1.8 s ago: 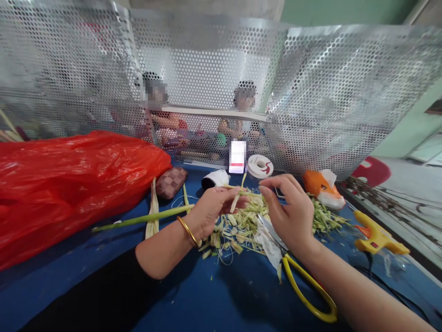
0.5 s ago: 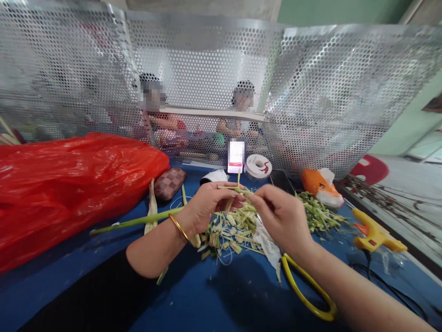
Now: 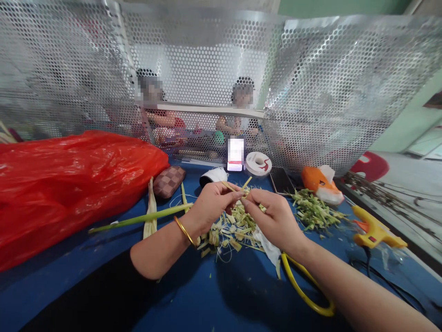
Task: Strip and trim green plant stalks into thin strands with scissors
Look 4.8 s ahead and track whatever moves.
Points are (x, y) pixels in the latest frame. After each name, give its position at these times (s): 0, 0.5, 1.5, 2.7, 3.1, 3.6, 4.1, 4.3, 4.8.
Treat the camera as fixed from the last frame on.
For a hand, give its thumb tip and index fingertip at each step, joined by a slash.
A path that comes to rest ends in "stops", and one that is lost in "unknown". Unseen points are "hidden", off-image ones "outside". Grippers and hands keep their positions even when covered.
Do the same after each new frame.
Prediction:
small woven green leaf strips: (242, 192) (239, 192) (246, 205) (245, 234) (239, 307) (237, 318) (244, 316) (243, 308) (239, 297)
left hand: (247, 194)/(246, 197) (242, 191)/(240, 198) (253, 219)/(244, 233) (245, 222)/(247, 229) (256, 312)/(237, 298) (255, 321)/(233, 303) (257, 328)/(243, 310) (257, 308)/(240, 307) (244, 279)/(236, 297)
right hand: (245, 201)/(257, 218) (251, 191)/(254, 204) (245, 200)/(248, 207) (250, 236)/(250, 243) (246, 305)/(244, 316) (253, 300)/(250, 314) (250, 306)/(247, 317) (252, 298)/(250, 308) (247, 293)/(239, 293)

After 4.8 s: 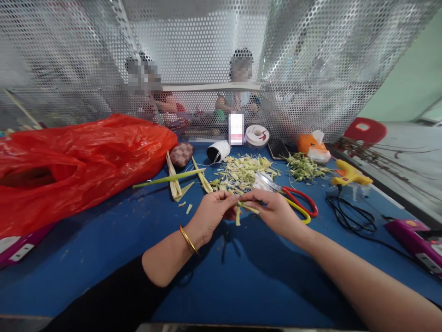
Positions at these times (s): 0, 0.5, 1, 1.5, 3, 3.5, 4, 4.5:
small woven green leaf strips: (240, 205) (240, 208) (243, 205) (248, 230) (240, 210) (240, 210) (241, 205) (238, 203)
left hand: (242, 194)/(238, 205) (241, 196)/(235, 204) (246, 200)/(247, 204) (258, 222)/(255, 233) (241, 201)/(243, 206) (240, 201)/(241, 206) (241, 205)/(244, 200) (235, 202)/(237, 198)
right hand: (245, 202)/(240, 205) (241, 207)/(243, 213) (245, 202)/(244, 202) (242, 208)/(248, 212) (240, 210)/(252, 222) (245, 205)/(251, 219) (243, 206)/(243, 214) (247, 204)/(243, 210)

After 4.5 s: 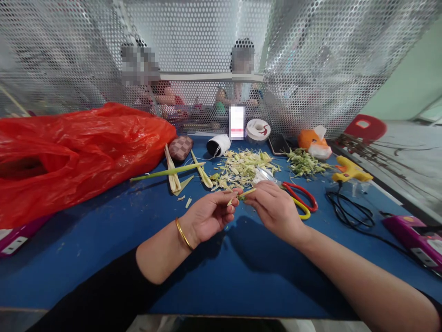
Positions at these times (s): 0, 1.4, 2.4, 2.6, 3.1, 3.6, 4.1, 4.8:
small woven green leaf strips: (240, 196) (240, 199) (242, 211) (242, 210) (235, 197) (235, 193) (243, 208) (246, 226)
left hand: (236, 196)/(239, 192) (240, 198)/(244, 197) (245, 208)/(249, 212) (246, 208)/(249, 213) (236, 189)/(237, 193) (231, 184)/(239, 187) (250, 209)/(252, 215) (244, 222)/(249, 225)
right hand: (249, 198)/(245, 203) (239, 201)/(240, 215) (247, 194)/(248, 205) (246, 193)/(248, 204) (241, 198)/(247, 211) (244, 196)/(250, 210) (242, 201)/(241, 203) (243, 200)/(241, 210)

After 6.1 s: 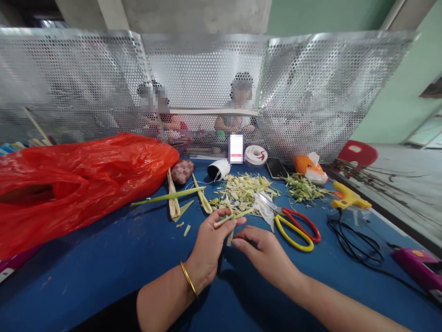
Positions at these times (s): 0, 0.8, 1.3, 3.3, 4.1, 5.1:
small woven green leaf strips: (232, 221) (234, 226) (234, 228) (239, 228) stops
pale green husk leaf: (203, 197) (203, 197) (203, 197) (199, 199) (233, 212) (237, 220)
left hand: (240, 218)/(231, 214) (242, 224)/(233, 219) (239, 220)/(240, 217) (201, 197)/(200, 203) (239, 224)/(234, 218) (237, 218)/(237, 220)
right hand: (236, 238)/(236, 249) (233, 244)/(241, 260) (233, 240)/(239, 259) (268, 238)/(267, 244) (233, 241)/(235, 233) (246, 221)/(249, 234)

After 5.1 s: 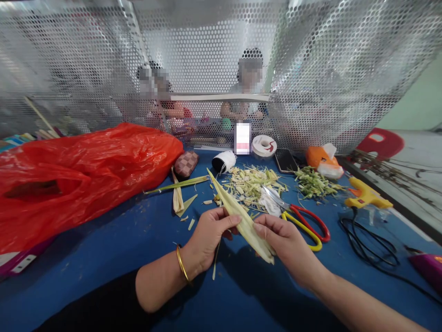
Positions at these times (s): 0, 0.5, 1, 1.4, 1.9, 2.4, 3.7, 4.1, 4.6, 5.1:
pale green husk leaf: (242, 219) (234, 215) (239, 227) (250, 233) (250, 225) (250, 225) (208, 189) (183, 174) (188, 178) (269, 169)
pale green husk leaf half: hidden hidden hidden hidden hidden hidden (303, 192) (310, 176) (238, 181) (185, 184)
left hand: (242, 218)/(242, 219) (235, 211)/(234, 214) (242, 220)/(241, 221) (254, 234)/(252, 236) (244, 227)/(243, 225) (249, 223)/(245, 228) (208, 187)/(206, 187) (183, 169)/(182, 171) (196, 172)/(195, 176) (237, 168)/(236, 172)
right hand: (252, 223)/(254, 234) (249, 234)/(252, 234) (249, 232)/(251, 236) (253, 226)/(255, 232) (253, 226)/(252, 231) (256, 227)/(256, 231) (293, 196)/(290, 198) (297, 180)/(300, 188) (206, 191)/(210, 187) (280, 182)/(279, 194)

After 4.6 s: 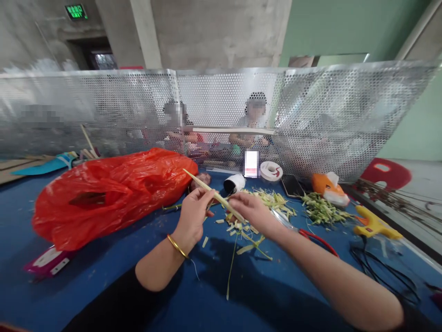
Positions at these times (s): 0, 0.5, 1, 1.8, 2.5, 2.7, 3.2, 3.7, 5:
pale green husk leaf: (215, 195) (277, 192) (272, 211) (260, 192) (266, 198) (264, 198) (274, 219) (272, 219) (274, 199)
pale green husk leaf half: (249, 201) (199, 202) stops
crumpled white tissue: (280, 219) (280, 219) (280, 219) (280, 219) (283, 210) (300, 194) (284, 224) (284, 222) (293, 202)
scissors with red and yellow handles: (299, 232) (299, 232) (299, 232) (301, 225) (319, 214) stops
left hand: (219, 190)/(217, 193) (250, 189)/(249, 192) (268, 207)/(267, 207) (252, 194)/(252, 197) (254, 198)/(253, 203) (252, 198)/(251, 205) (273, 220)/(271, 227) (270, 218)/(268, 225) (267, 207)/(266, 212)
right hand: (226, 207)/(228, 204) (288, 203)/(289, 215) (285, 212)/(283, 218) (310, 239)/(303, 229) (285, 215)/(286, 219) (306, 202)/(304, 206) (274, 221)/(276, 228) (276, 223)/(280, 231) (285, 203)/(276, 203)

